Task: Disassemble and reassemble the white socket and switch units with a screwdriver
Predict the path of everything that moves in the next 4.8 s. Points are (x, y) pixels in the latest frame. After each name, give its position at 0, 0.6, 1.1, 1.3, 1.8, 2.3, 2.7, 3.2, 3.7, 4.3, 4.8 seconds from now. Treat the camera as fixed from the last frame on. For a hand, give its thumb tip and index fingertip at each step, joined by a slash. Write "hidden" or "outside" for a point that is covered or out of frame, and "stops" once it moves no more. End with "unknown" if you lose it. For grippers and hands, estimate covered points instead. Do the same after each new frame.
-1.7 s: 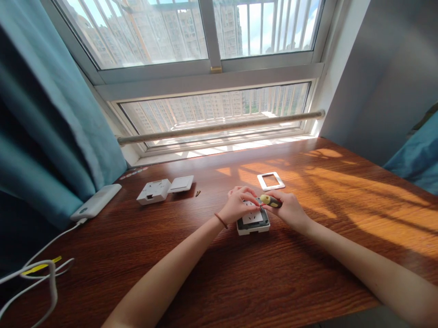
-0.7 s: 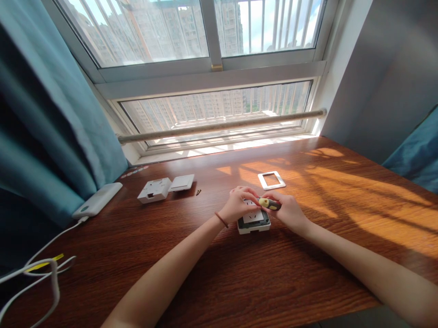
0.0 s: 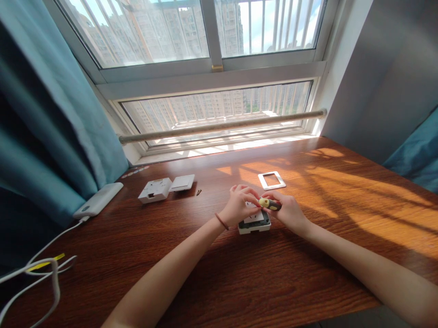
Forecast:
yellow and gray screwdriver: (269, 204) (269, 202) (299, 188) (296, 189) (284, 179) (281, 181) (279, 182) (269, 181) (274, 182) (273, 181) (277, 184)
left hand: (263, 209)/(262, 210) (262, 208)/(261, 207) (262, 208)/(261, 208) (263, 209)/(262, 208) (252, 228)/(247, 191) (252, 230)/(249, 198) stops
right hand: (265, 208)/(262, 200) (265, 206)/(263, 198) (303, 178)/(294, 190) (294, 179)/(290, 190) (273, 176)/(282, 187) (270, 177)/(280, 189) (268, 181)/(274, 188) (270, 188)/(268, 182) (265, 187)/(268, 181) (265, 186)/(269, 179) (267, 190)/(270, 181)

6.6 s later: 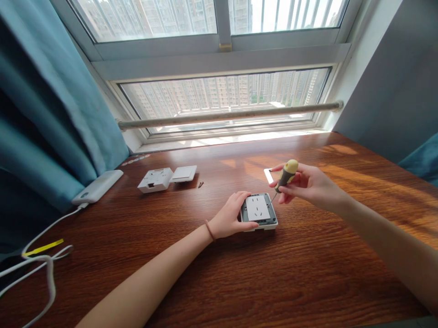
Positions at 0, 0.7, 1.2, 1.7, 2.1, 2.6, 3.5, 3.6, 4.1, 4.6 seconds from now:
right hand: (279, 189)/(273, 173) (283, 188)/(276, 177) (277, 188)/(277, 180) (275, 189)/(279, 181) (283, 191)/(276, 181) (275, 188)/(276, 176) (280, 188)/(276, 169) (282, 189)/(278, 176) (278, 187)/(274, 171) (280, 184)/(293, 178)

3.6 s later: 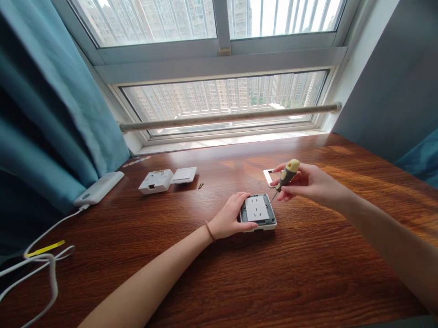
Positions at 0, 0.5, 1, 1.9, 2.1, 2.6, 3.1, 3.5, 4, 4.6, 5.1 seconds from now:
right hand: (280, 189)/(276, 177) (276, 187)/(273, 172) (278, 184)/(291, 178) (277, 186)/(282, 177) (281, 191)/(276, 177) (278, 191)/(284, 181) (283, 185)/(277, 170) (276, 196)/(290, 185) (278, 192)/(278, 181) (274, 191)/(282, 186) (278, 190)/(275, 180)

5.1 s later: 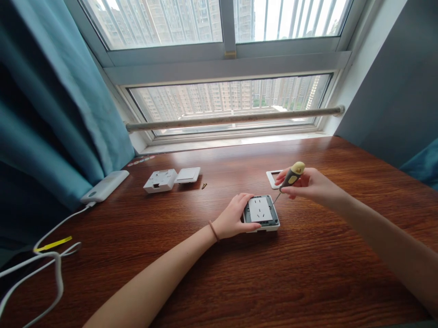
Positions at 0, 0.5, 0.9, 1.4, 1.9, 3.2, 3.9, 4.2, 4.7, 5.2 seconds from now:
yellow and gray screwdriver: (288, 180) (287, 179) (326, 165) (311, 185) (312, 184) hidden (317, 193) stops
white socket unit with box: (261, 213) (261, 213) (260, 212) (261, 211) (261, 211) (261, 213) (259, 209) (261, 213) (266, 212) (269, 208)
white square cover frame: (277, 179) (277, 179) (277, 179) (277, 179) (277, 179) (278, 179) (256, 213) (258, 211) (263, 206) (267, 202)
left hand: (261, 228)/(259, 198) (261, 228)/(259, 198) (260, 227)/(257, 197) (259, 227)/(256, 196) (259, 230)/(257, 196) (259, 235)/(254, 192) (259, 230)/(253, 196) (260, 231)/(253, 199) (254, 232)/(258, 198) (253, 224)/(255, 196)
right hand: (282, 191)/(279, 181) (277, 190)/(286, 186) (317, 157)/(309, 162) (307, 185)/(305, 182) (307, 186)/(307, 182) (289, 189)/(285, 187) (276, 220)/(267, 212) (275, 241)/(271, 200) (279, 220)/(274, 197) (279, 218)/(277, 195)

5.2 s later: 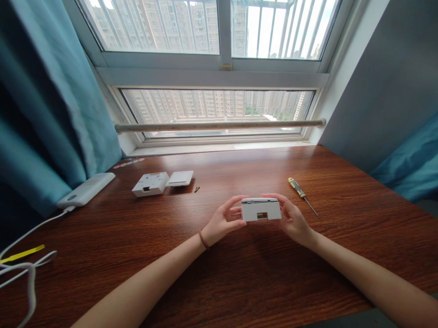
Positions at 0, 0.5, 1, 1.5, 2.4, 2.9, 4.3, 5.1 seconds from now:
white socket unit with box: (261, 210) (260, 210) (259, 211) (259, 212) (259, 213) (260, 215) (304, 169) (327, 171)
white square cover frame: (260, 200) (259, 200) (258, 202) (258, 203) (258, 204) (260, 214) (302, 168) (326, 168)
left hand: (246, 224)/(248, 199) (246, 228)/(249, 200) (245, 230)/(250, 201) (244, 228)/(250, 203) (248, 230)/(251, 202) (249, 241)/(259, 221) (252, 220)/(247, 201) (251, 216)/(249, 203)
right hand: (270, 219)/(268, 197) (270, 218)/(269, 194) (268, 221)/(265, 196) (269, 225)/(266, 199) (268, 224)/(266, 198) (273, 209)/(262, 197) (311, 169)/(306, 168) (333, 165)/(330, 169)

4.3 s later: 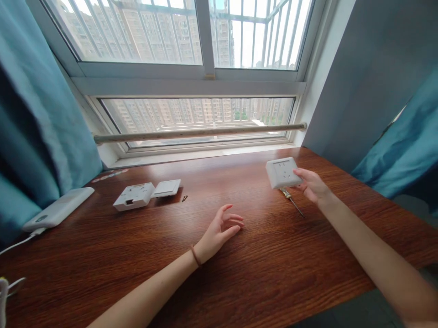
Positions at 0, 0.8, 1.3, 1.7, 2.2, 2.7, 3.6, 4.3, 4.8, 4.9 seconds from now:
white socket unit with box: (283, 173) (308, 172) stops
white square cover frame: (283, 171) (308, 169) stops
left hand: (239, 226)/(234, 207) (238, 222)/(236, 209) (238, 222)/(238, 211) (239, 223)/(238, 211) (240, 226)/(239, 213) (229, 219)/(230, 211) (178, 194)/(153, 187) (179, 193)/(160, 187) (178, 194)/(160, 192) (177, 195)/(160, 192)
right hand: (293, 172)/(289, 170) (315, 165)/(313, 169) (318, 163)/(315, 168) (304, 173)/(325, 162) (304, 177)/(323, 160) (242, 213)/(238, 198) (246, 219)/(240, 213) stops

